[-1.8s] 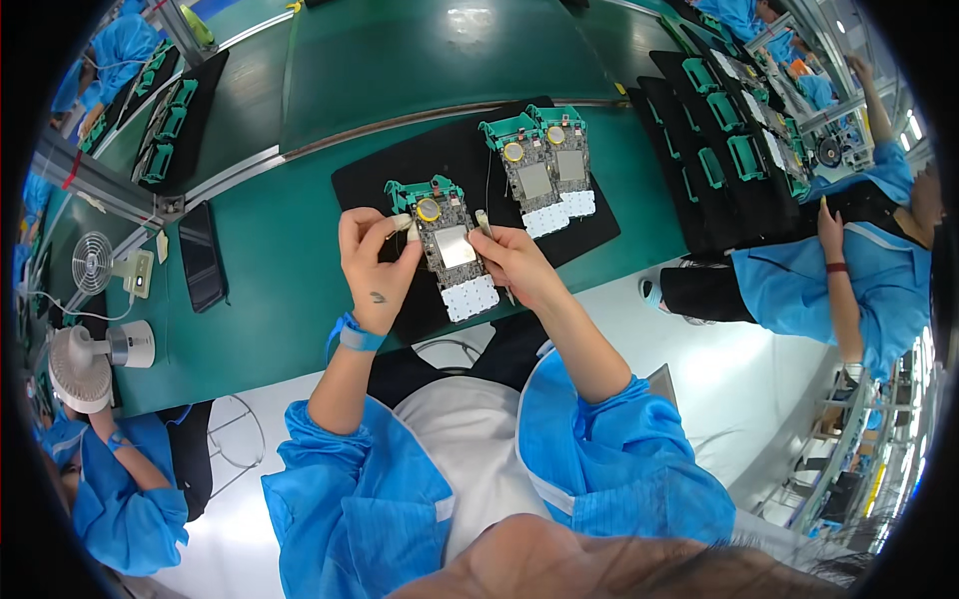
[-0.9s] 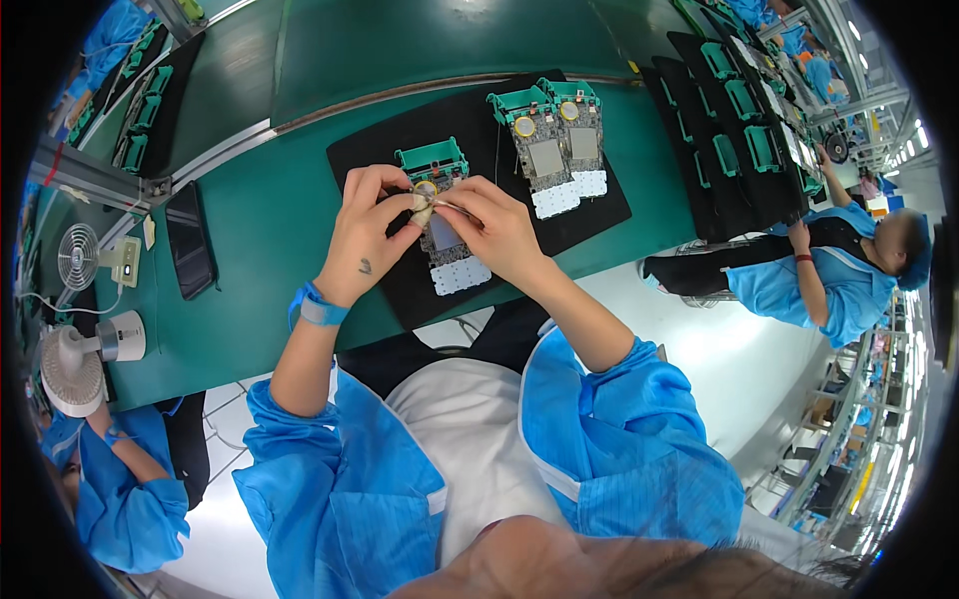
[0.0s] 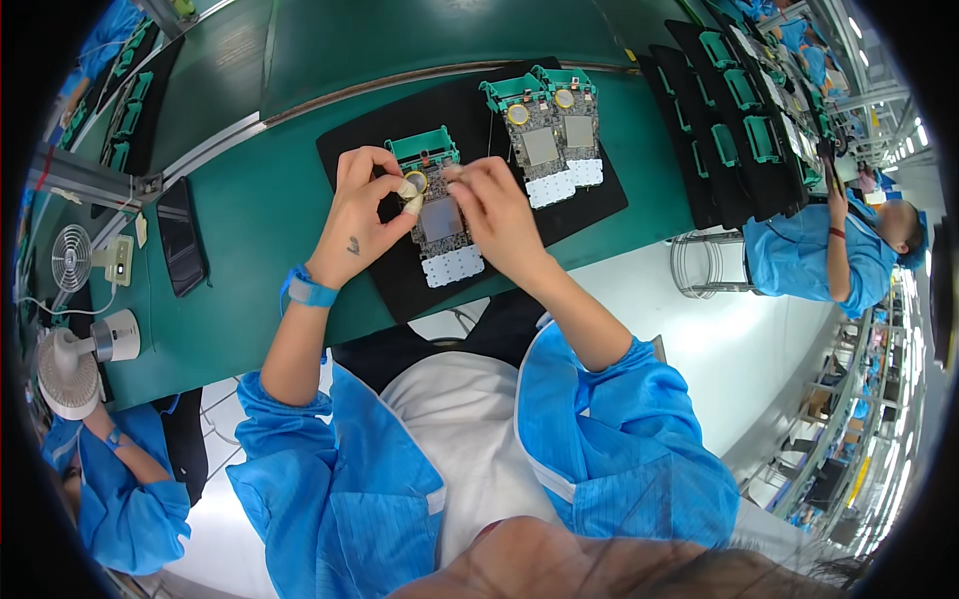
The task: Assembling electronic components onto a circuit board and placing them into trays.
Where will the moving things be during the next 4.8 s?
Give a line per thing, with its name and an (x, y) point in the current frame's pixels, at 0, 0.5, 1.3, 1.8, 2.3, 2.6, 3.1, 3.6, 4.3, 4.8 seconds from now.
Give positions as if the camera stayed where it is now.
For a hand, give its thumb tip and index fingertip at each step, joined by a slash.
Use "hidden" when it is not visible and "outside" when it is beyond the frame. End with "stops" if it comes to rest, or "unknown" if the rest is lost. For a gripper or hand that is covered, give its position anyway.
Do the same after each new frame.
circuit board with green bracket and white keypad: (437, 217) (437, 215) (430, 218) (426, 222) (431, 223) (434, 221) (435, 218) (435, 218) (435, 218) (392, 219)
metal tweezers: (454, 177) (485, 182) (473, 175) (456, 176) (437, 205) (454, 181) (460, 199) (467, 205) (455, 220) (449, 186)
left hand: (408, 214)/(405, 193) (407, 210)/(403, 189) (404, 215)/(395, 193) stops
right hand: (453, 191)/(450, 178) (490, 203)/(481, 175) (467, 191)/(469, 169) (427, 203)/(435, 184) (432, 212)/(428, 194) (444, 196)/(443, 177) (472, 222)/(452, 180) (475, 220)/(452, 184) (466, 232)/(440, 201) (457, 210)/(461, 183)

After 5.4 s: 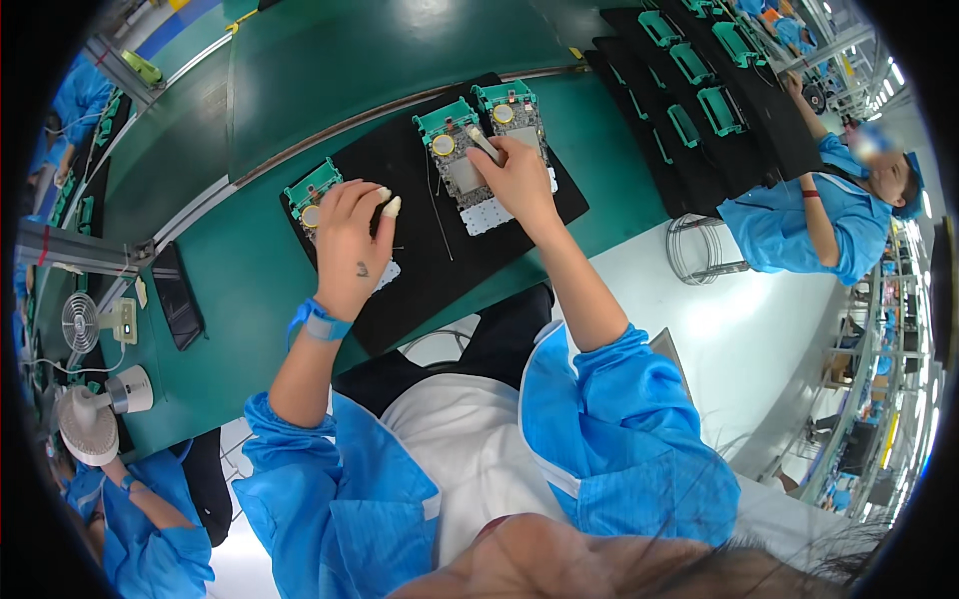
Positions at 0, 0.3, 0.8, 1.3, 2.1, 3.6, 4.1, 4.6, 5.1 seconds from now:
circuit board with green bracket and white keypad: (463, 171) (470, 197) (459, 216) (445, 228) (449, 226) (430, 201) (393, 194) stops
circuit board with green bracket and white keypad: (518, 132) (518, 132) (518, 132) (518, 132) (518, 132) (533, 145) (545, 171) (534, 189) (535, 189)
metal tweezers: (489, 150) (481, 173) (486, 183) (451, 208) (487, 203) (557, 122) (535, 154) (528, 173) (515, 183)
left hand: (388, 208)/(384, 194) (424, 205)/(421, 179) (413, 214)/(409, 194) (416, 220)/(415, 200) (419, 224)/(416, 203) (466, 225)/(476, 191) (492, 167)/(502, 138) (476, 188)/(477, 170) (483, 193)/(480, 175)
right hand: (472, 155)/(488, 155) (479, 168)/(462, 190) (469, 187)/(455, 203) (450, 213)/(449, 200) (497, 218)/(491, 194) (544, 125)/(559, 126) (527, 153)/(517, 175) (512, 180)/(522, 168) (509, 191)/(512, 178)

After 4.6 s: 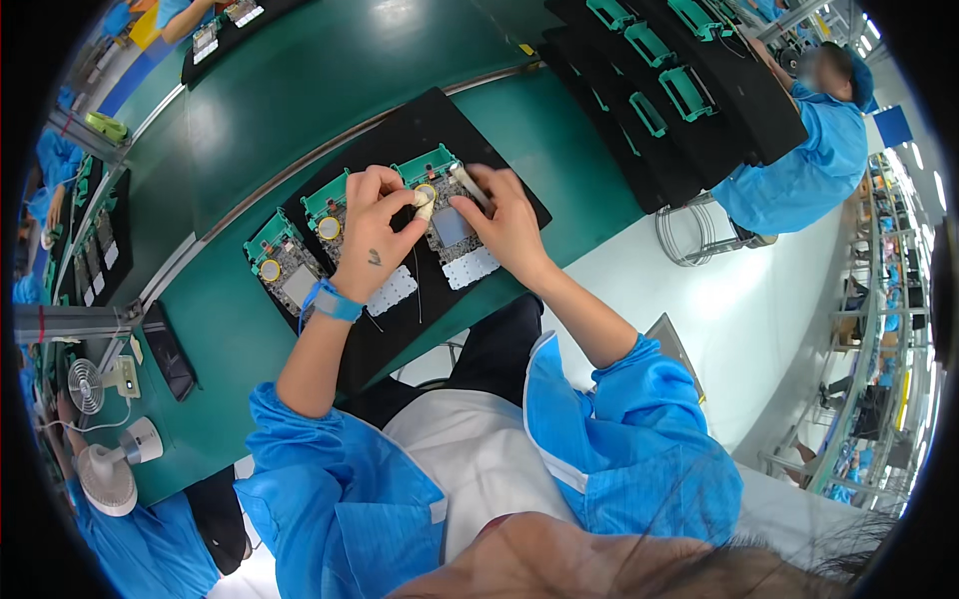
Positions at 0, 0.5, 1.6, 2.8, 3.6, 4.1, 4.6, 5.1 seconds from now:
circuit board with green bracket and white keypad: (295, 280) (295, 280) (295, 280) (266, 77) (247, 56) stops
circuit board with green bracket and white keypad: (337, 237) (337, 237) (337, 237) (306, 73) (275, 54) stops
circuit board with green bracket and white keypad: (450, 223) (452, 225) (452, 227) (368, 75) (316, 62) stops
black foam tray: (417, 262) (417, 262) (417, 262) (338, 85) (328, 69) stops
black foam tray: (749, 75) (749, 75) (749, 75) (749, 75) (708, 61) (532, 145) (380, 256) (380, 256)
circuit board with green bracket and white keypad: hidden hidden hidden (708, 21) (680, 11) (559, 72) (390, 226) (396, 224)
circuit board with green bracket and white keypad: hidden hidden hidden (730, 2) (720, 21) (626, 28) (437, 172) (464, 171)
metal tweezers: (472, 189) (459, 202) (458, 220) (463, 60) (795, 146) (698, 149) (563, 169) (432, 203)
left hand: (419, 215)/(415, 198) (426, 219)/(420, 201) (431, 222)/(418, 205) (215, 186)/(233, 170) (332, 214)/(346, 197) (389, 151)/(391, 121) (282, 258)/(259, 240) (319, 277)/(310, 256)
right hand: (456, 199)/(466, 184) (454, 211)/(454, 198) (472, 237)/(452, 207) (444, 51)/(446, 59) (773, 125)/(770, 153) (504, 251)/(507, 232) (442, 235)/(446, 212) (417, 211)/(425, 204)

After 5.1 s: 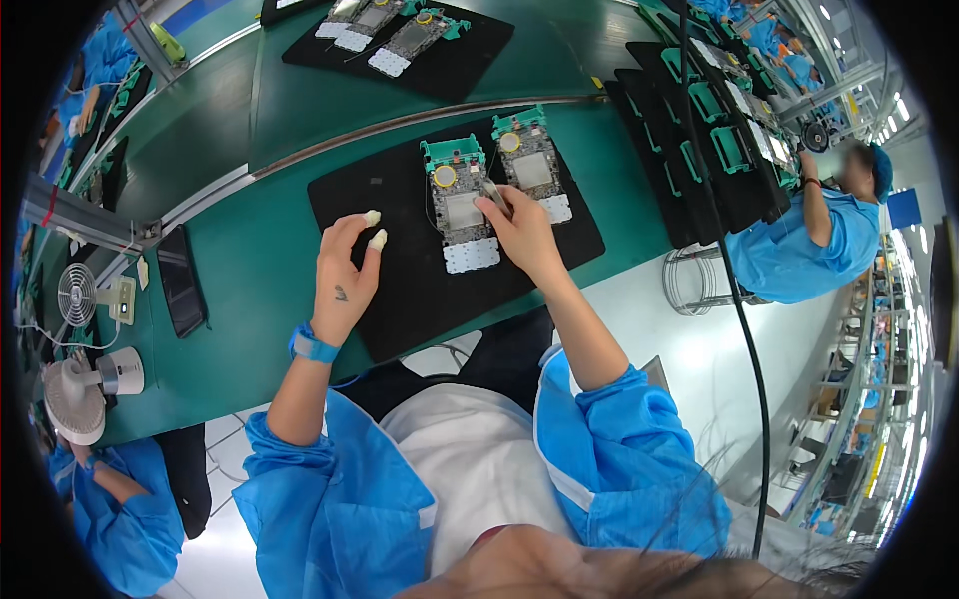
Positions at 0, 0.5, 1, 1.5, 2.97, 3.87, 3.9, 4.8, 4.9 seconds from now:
circuit board with green bracket and white keypad: (462, 208) (426, 251) (414, 262) (409, 265) (414, 265) (359, 235) stops
circuit board with green bracket and white keypad: (530, 169) (530, 169) (530, 169) (530, 169) (530, 169) (519, 177) (518, 184) (483, 243) (482, 242)
metal tweezers: (496, 198) (458, 242) (456, 217) (409, 247) (426, 262) (554, 151) (550, 156) (507, 204) (484, 227)
left hand: (375, 239)/(372, 217) (400, 244)/(397, 217) (388, 256)/(387, 238) (378, 258)/(379, 242) (392, 266)/(383, 246) (412, 221)/(406, 195) (428, 216)/(423, 188) (450, 243)/(455, 221) (449, 239)/(454, 219)
right hand: (482, 201)/(488, 198) (446, 231)/(440, 248) (432, 244)/(439, 222) (416, 254)/(411, 239) (441, 280)/(418, 252) (538, 152)/(535, 166) (533, 158)/(531, 173) (489, 218)/(497, 202) (480, 228)/(482, 216)

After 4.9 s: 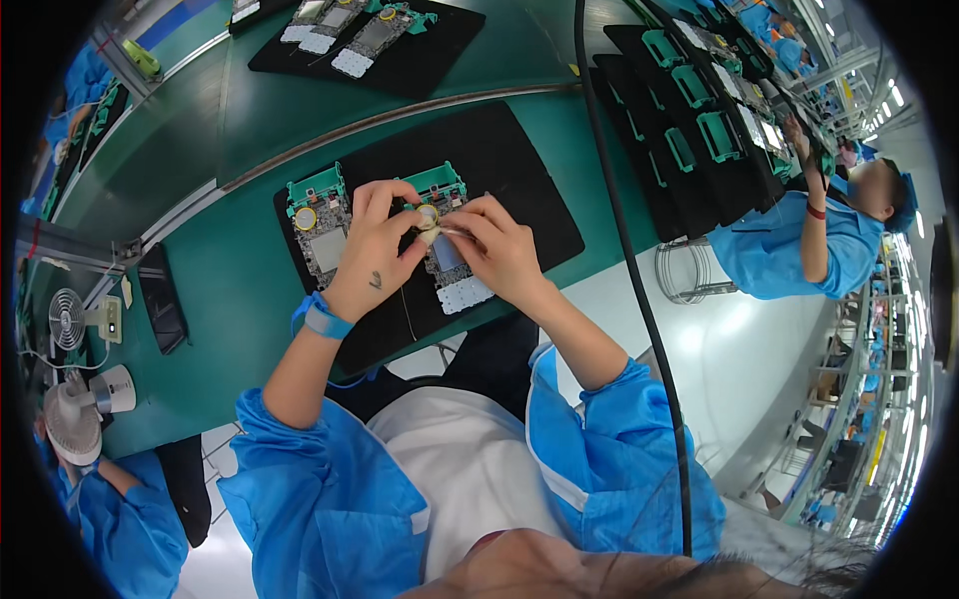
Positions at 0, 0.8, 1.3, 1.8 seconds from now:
metal tweezers: (454, 231) (494, 210) (457, 239) (478, 233)
right hand: (450, 231)/(451, 218) (510, 226)/(503, 199) (477, 260)/(455, 227) (488, 256)/(472, 220)

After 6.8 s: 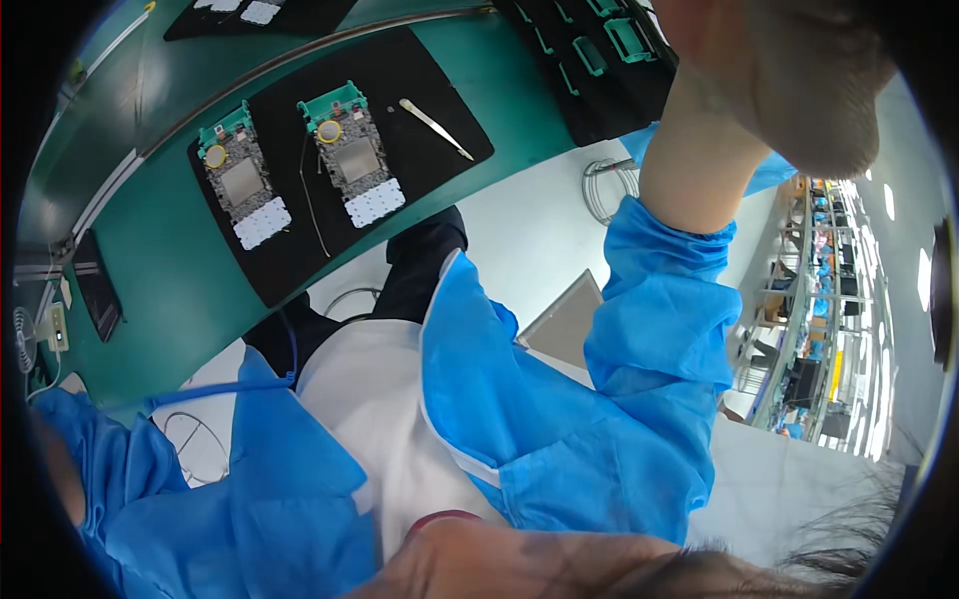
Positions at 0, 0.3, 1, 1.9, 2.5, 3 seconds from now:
metal tweezers: (435, 129) (435, 129) hidden (447, 116) (367, 152) (408, 129)

